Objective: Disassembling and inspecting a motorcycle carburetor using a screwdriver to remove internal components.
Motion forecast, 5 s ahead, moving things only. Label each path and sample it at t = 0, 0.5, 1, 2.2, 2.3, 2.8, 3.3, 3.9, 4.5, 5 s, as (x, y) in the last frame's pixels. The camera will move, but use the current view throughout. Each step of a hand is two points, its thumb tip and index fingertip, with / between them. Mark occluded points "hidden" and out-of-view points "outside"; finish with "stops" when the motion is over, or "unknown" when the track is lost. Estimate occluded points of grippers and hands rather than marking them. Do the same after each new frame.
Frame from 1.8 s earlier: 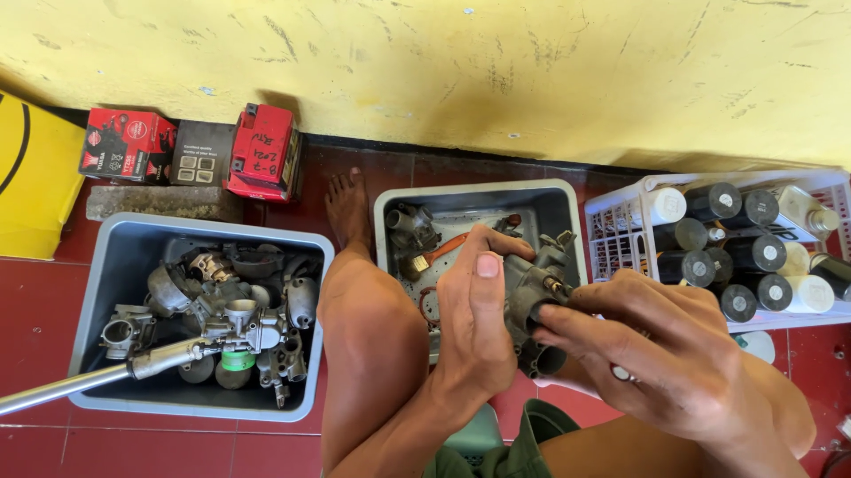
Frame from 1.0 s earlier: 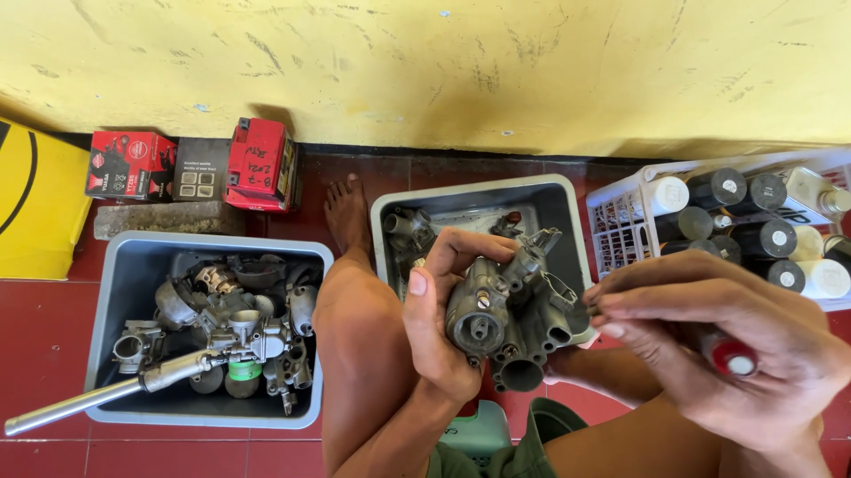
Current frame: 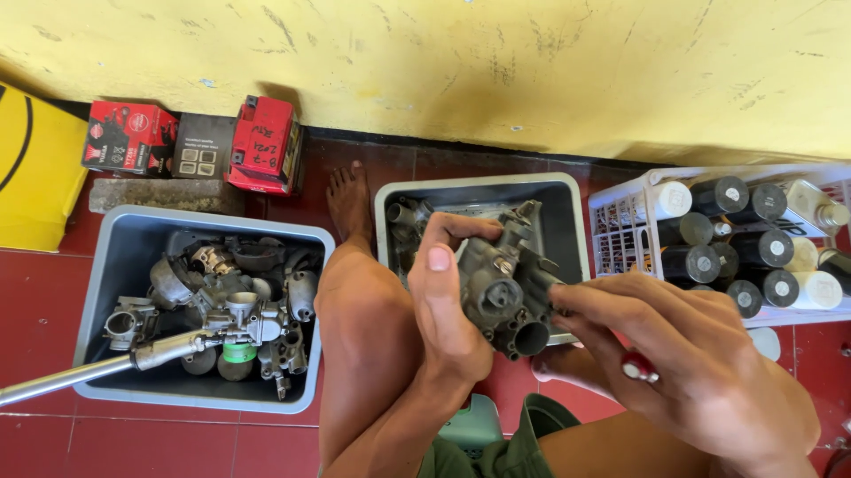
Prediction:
red-shafted screwdriver with clear handle: (638, 366) (676, 373) (693, 391) (621, 359) (623, 354) (594, 349) (644, 383) (601, 372) (563, 362) (669, 361)
thin metal screw: (560, 312) (560, 314) (587, 330) (545, 322) (541, 322) (535, 309) (537, 330) hidden hidden hidden
left hand: (440, 255)/(495, 243) (427, 253)/(488, 239) (427, 244)/(490, 238) (424, 243)/(488, 241) (427, 242)/(489, 242) (422, 239)/(483, 236) (415, 234)/(484, 234) (436, 237)/(490, 240) (439, 237)/(488, 241) (438, 230)/(490, 240)
right hand: (560, 344)/(567, 313) (571, 350)/(570, 308) (615, 338)/(607, 322) (529, 359)/(542, 319) (533, 350)/(550, 316) (526, 336)/(552, 308) (574, 339)/(570, 323) (509, 335)/(546, 321) (533, 321)/(537, 316) (567, 353)/(604, 312)

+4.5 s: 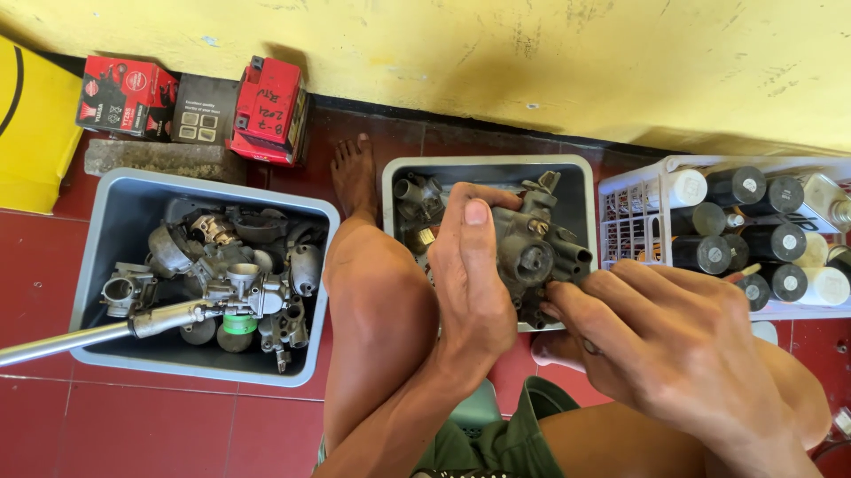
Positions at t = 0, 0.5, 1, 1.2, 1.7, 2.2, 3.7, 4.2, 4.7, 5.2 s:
grey carburetor body: (536, 255) (536, 259) (521, 259) (514, 255) (532, 237) (545, 242) (489, 220) (500, 216) (501, 217) (505, 227)
red-shafted screwdriver with clear handle: (590, 345) (701, 348) (656, 392) (609, 379) (604, 320) (638, 353) (835, 271) (809, 282) (785, 293) (750, 289)
thin metal screw: hidden hidden (552, 337) hidden hidden hidden hidden (696, 218) (659, 230) (648, 239)
left hand: (469, 209)/(516, 216) (466, 201)/(517, 216) (445, 211)/(507, 208) (442, 204)/(501, 204) (465, 183)/(503, 196) (486, 189)/(519, 204) (501, 241)/(465, 161) (547, 218)/(476, 166) (519, 204)/(499, 171) (532, 239)/(481, 171)
right hand: (559, 302)/(564, 297) (591, 337)/(634, 296) (570, 348)/(572, 332) (551, 337)/(553, 318) (521, 308)/(596, 309) (575, 311)/(621, 330) (721, 209)/(755, 209) (686, 223)/(720, 206) (680, 244)/(700, 219) (643, 250)/(656, 236)

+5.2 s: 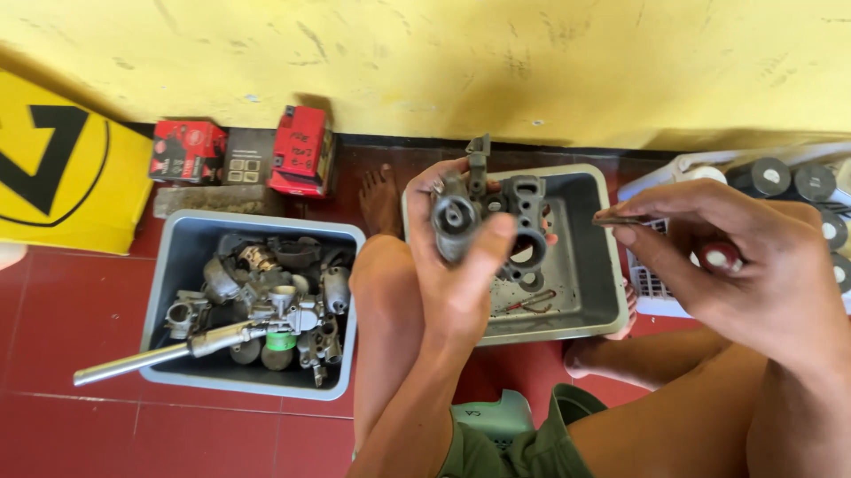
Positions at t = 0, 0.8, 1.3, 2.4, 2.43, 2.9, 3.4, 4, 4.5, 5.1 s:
grey carburetor body: (487, 219) (176, 322) (217, 302) (236, 302) (235, 303) stops
red-shafted screwdriver with clear handle: (715, 255) (564, 218) (565, 234) (585, 268) (584, 269) hidden hidden (570, 240) outside (822, 243)
small metal valve assembly with brown cap: (534, 220) (534, 220) (534, 220) (534, 220) (534, 220) (537, 225) (532, 241) (564, 191) (741, 115) (678, 96)
thin metal screw: (620, 220) hidden hidden (552, 226) (553, 226) hidden hidden hidden (806, 69) (707, 162)
left hand: (503, 222)/(462, 173) (220, 299)/(189, 301) (235, 310)/(205, 285) (253, 315)/(221, 289) (252, 316)/(220, 288) (153, 236)/(138, 208) (509, 211)/(520, 167) (558, 199)/(531, 147) (699, 162)/(691, 102) (651, 150)/(668, 92)
right hand: (617, 231)/(625, 216) (545, 240)/(556, 231) (554, 253)/(564, 249) (562, 225)/(567, 227) (562, 223)/(567, 227) (526, 223)/(528, 222) (529, 241)/(530, 232) (567, 165)/(562, 172) (844, 66)/(806, 63) (720, 175)/(741, 153)

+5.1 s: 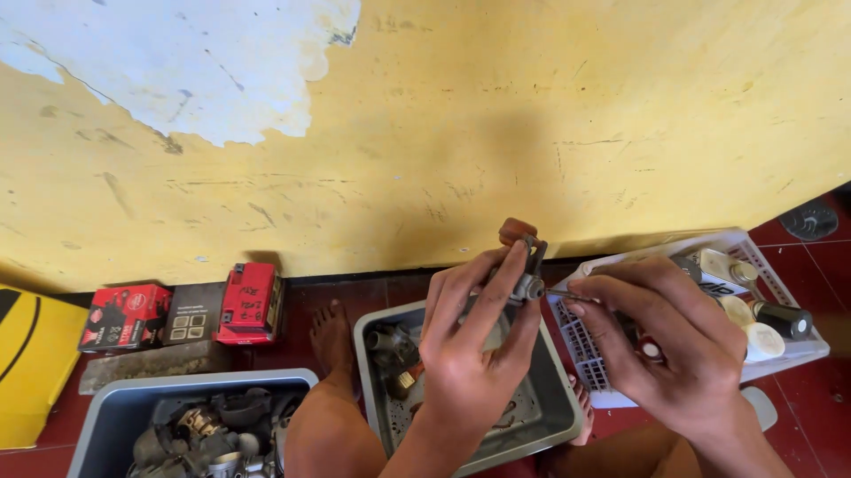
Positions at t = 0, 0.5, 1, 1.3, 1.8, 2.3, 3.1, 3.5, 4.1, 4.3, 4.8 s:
red-shafted screwdriver with clear handle: (648, 347) (645, 344) (595, 338) (591, 331) (589, 329) (601, 328) (600, 329) (620, 327) (617, 338) (630, 335) (663, 328)
small metal valve assembly with brown cap: (524, 263) (518, 273) (513, 283) (511, 287) (511, 302) (522, 332) (508, 311) (513, 314) (513, 319) (516, 320) (518, 305)
thin metal screw: (564, 295) (554, 299) (550, 298) (541, 295) hidden hidden hidden (552, 313) (554, 313) (562, 312) (587, 311)
left hand: (528, 288)/(522, 255) (530, 296)/(536, 266) (528, 301)/(525, 264) (525, 307)/(521, 261) (523, 318)/(526, 276) (540, 338)/(541, 301) (528, 321)/(535, 276) (529, 319)/(542, 274) (536, 318)/(543, 273) (537, 322)/(549, 277) (538, 314)/(533, 266)
right hand: (574, 303)/(582, 287) (558, 325)/(564, 293) (568, 294)/(564, 285) (555, 297)/(554, 286) (542, 308)/(563, 322) (555, 315)/(577, 332) (552, 323)/(560, 319) (556, 322)/(567, 312) (548, 326)/(554, 306) (552, 318)/(578, 325) (615, 297)/(625, 331)

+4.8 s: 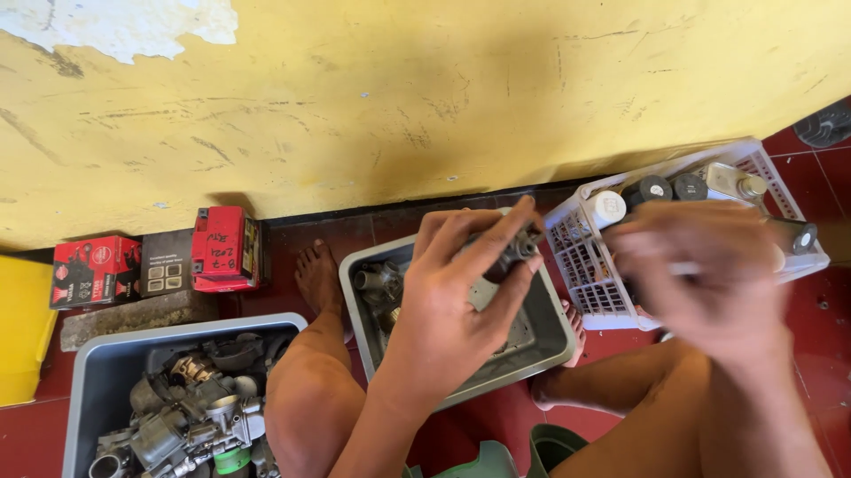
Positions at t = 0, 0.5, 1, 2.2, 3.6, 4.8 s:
red-shafted screwdriver with clear handle: (683, 270) (766, 307) (633, 291) (599, 279) (652, 278) (731, 291)
small metal valve assembly with brown cap: (512, 250) (542, 259) (522, 267) (502, 284) (497, 256) (506, 282)
thin metal screw: (593, 253) (627, 251) hidden hidden (541, 232) hidden
left hand: (535, 260)/(530, 203) (563, 281)/(536, 218) (533, 280)/(526, 202) (496, 243)/(482, 226) (493, 248)/(500, 220) (558, 287)/(545, 262)
right hand: (628, 235)/(635, 273) (662, 248)/(647, 236) (578, 256)/(555, 244) (515, 286)/(520, 231) (564, 226)/(567, 222) (796, 240)/(792, 249)

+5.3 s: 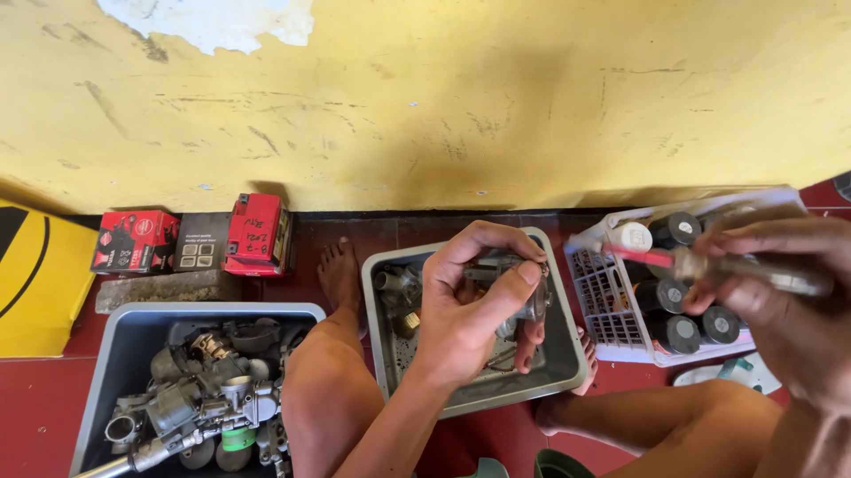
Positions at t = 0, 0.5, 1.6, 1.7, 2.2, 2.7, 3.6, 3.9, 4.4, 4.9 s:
red-shafted screwdriver with clear handle: (705, 267) (668, 278) (630, 308) (618, 298) (624, 287) (628, 306) (620, 309) (622, 303) (643, 311) (614, 329)
small metal valve assembly with brown cap: (519, 287) (511, 281) (493, 291) (491, 294) (491, 294) (489, 293) (484, 286) (485, 288) (502, 300) (497, 296)
thin metal screw: hidden (541, 264) (534, 284) (531, 286) (533, 287) (530, 282) (524, 276) (527, 280) (544, 298) (539, 288)
left hand: (539, 269)/(536, 266) (528, 263)/(526, 261) (516, 299)/(531, 281) (516, 299)/(531, 282) (517, 302)/(534, 284) (514, 298)/(530, 279) (510, 295)/(523, 280) (511, 297)/(526, 279) (531, 313)/(546, 293) (530, 301)/(540, 285)
right hand: (728, 282)/(722, 251) (693, 294)/(682, 259) (606, 333)/(612, 303) (608, 323)/(606, 292) (614, 305)/(617, 283) (611, 325)/(618, 297) (600, 350)/(619, 304) (620, 306)/(616, 293) (637, 291)/(637, 289) (615, 328)/(586, 309)

